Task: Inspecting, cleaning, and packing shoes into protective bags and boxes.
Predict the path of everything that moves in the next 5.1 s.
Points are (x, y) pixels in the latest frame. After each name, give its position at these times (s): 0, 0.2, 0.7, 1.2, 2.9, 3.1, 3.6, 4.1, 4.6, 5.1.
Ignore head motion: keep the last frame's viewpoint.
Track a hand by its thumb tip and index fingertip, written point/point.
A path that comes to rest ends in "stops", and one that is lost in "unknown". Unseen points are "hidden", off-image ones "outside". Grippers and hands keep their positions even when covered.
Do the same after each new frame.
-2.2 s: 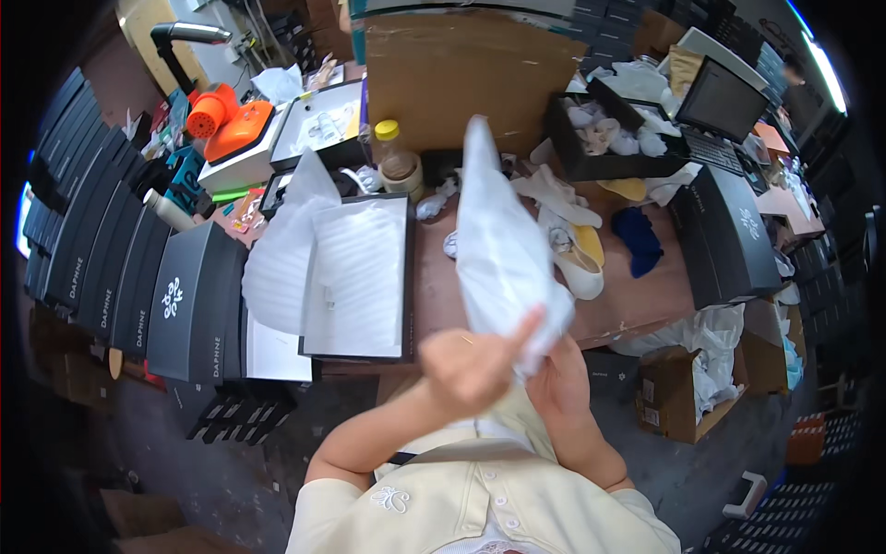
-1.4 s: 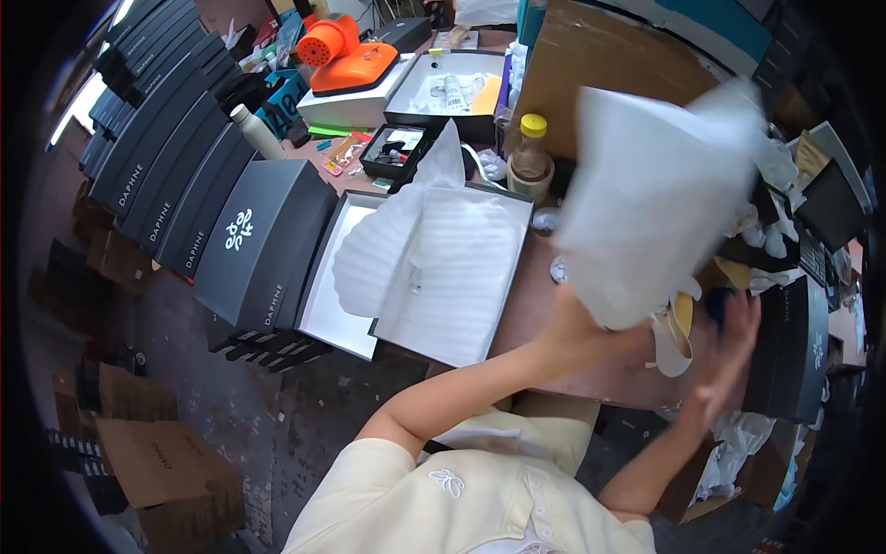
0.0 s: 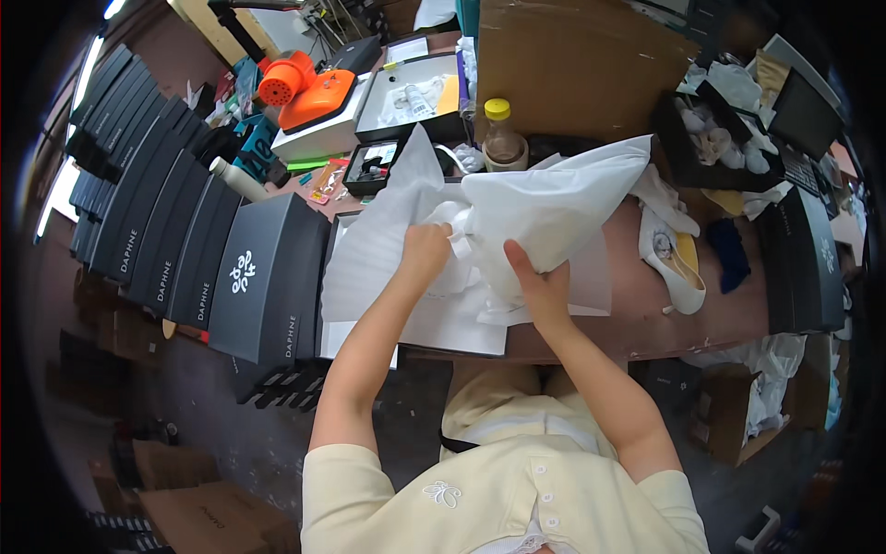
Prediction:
shoe in white fabric bag: (547, 215) (537, 218) (435, 264) hidden hidden hidden hidden hidden hidden hidden
white fabric bag: (450, 249) (408, 224) (374, 381) (418, 389) (605, 321) (644, 336) (628, 328) (576, 277) (582, 169) (619, 282)
white heeled shoe: (670, 260) (670, 260) (670, 260) (670, 260) (670, 260) (670, 260) (670, 260) (670, 260) (680, 262) (674, 371)
white ribbed foam sheet: (374, 256) (374, 256) (374, 256) (500, 269) (481, 254) stops
left hand: (444, 242)/(445, 229) (374, 250)/(383, 222) (334, 290)/(357, 277) (478, 311)/(485, 269) (633, 303)/(603, 292) (612, 309)/(582, 294) (607, 318)/(605, 307) (504, 257)/(515, 234) (623, 111)/(630, 92) (689, 259)/(682, 248)
right hand: (507, 246)/(518, 228) (495, 255)/(510, 233) (424, 308)/(439, 294) (477, 339)/(493, 296) (660, 310)/(672, 270) (692, 292)/(698, 286) (679, 291)/(700, 274) (668, 312)/(693, 297) (680, 309)/(693, 284) (715, 411)/(690, 399)

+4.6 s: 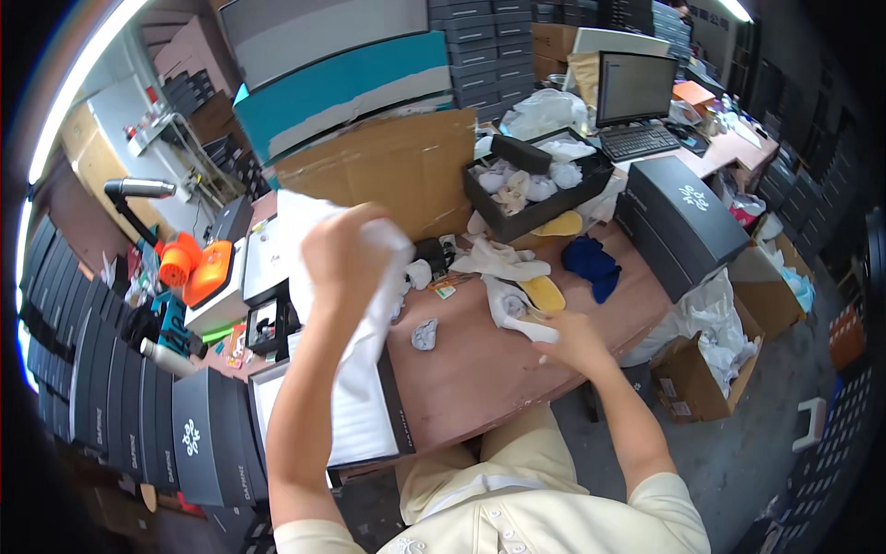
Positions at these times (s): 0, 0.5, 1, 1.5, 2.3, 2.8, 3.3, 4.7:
white fabric bag: (353, 305) (450, 364) (505, 352) (439, 386) (512, 413) (586, 362) (460, 381) hidden
white heeled shoe: (519, 310) (552, 402) (561, 399) hidden hidden hidden hidden hidden
white ribbed foam sheet: (357, 413) (357, 413) (357, 413) (357, 413) (357, 413) (326, 395) (307, 382) (343, 393)
left hand: (370, 240)/(373, 220) (496, 315)/(490, 308) (501, 418)/(515, 387) (414, 296)/(440, 325) (501, 376)/(520, 349) (330, 451)/(312, 459) (452, 413)/(440, 395) (330, 492)/(327, 482)
right hand: (538, 348)/(543, 319) (620, 409)/(587, 414) (612, 411)/(575, 406) (582, 475)/(583, 399) (512, 420)/(505, 373) (606, 316)/(561, 304) (429, 360)/(392, 355) (322, 411)/(313, 369)

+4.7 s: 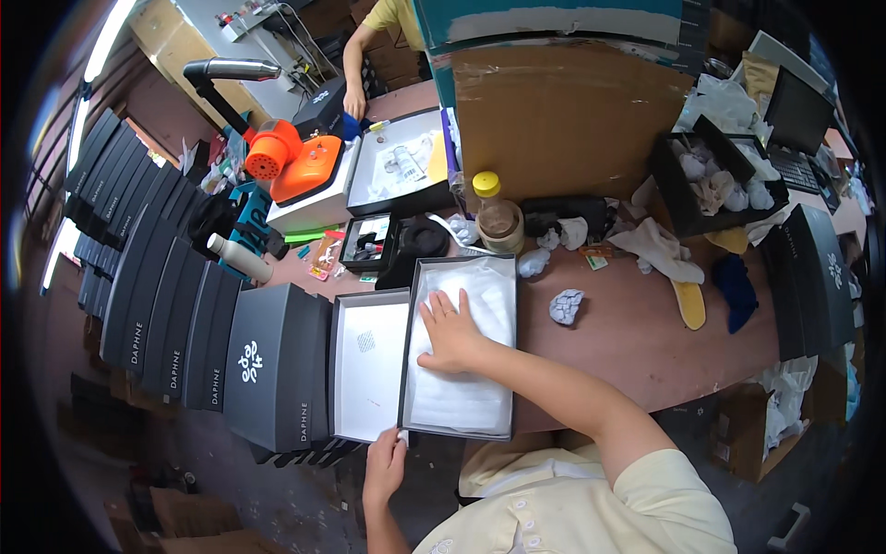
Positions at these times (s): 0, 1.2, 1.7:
open dark shoebox: (461, 346) (486, 366) (487, 372)
dark shoebox lid with white interior: (371, 364) (484, 351) (479, 360)
left hand: (401, 444)/(401, 430) (429, 356)/(427, 345) (422, 369)/(445, 359)
right hand: (424, 356)/(425, 303) (515, 341)/(533, 313) (543, 401)/(566, 373)

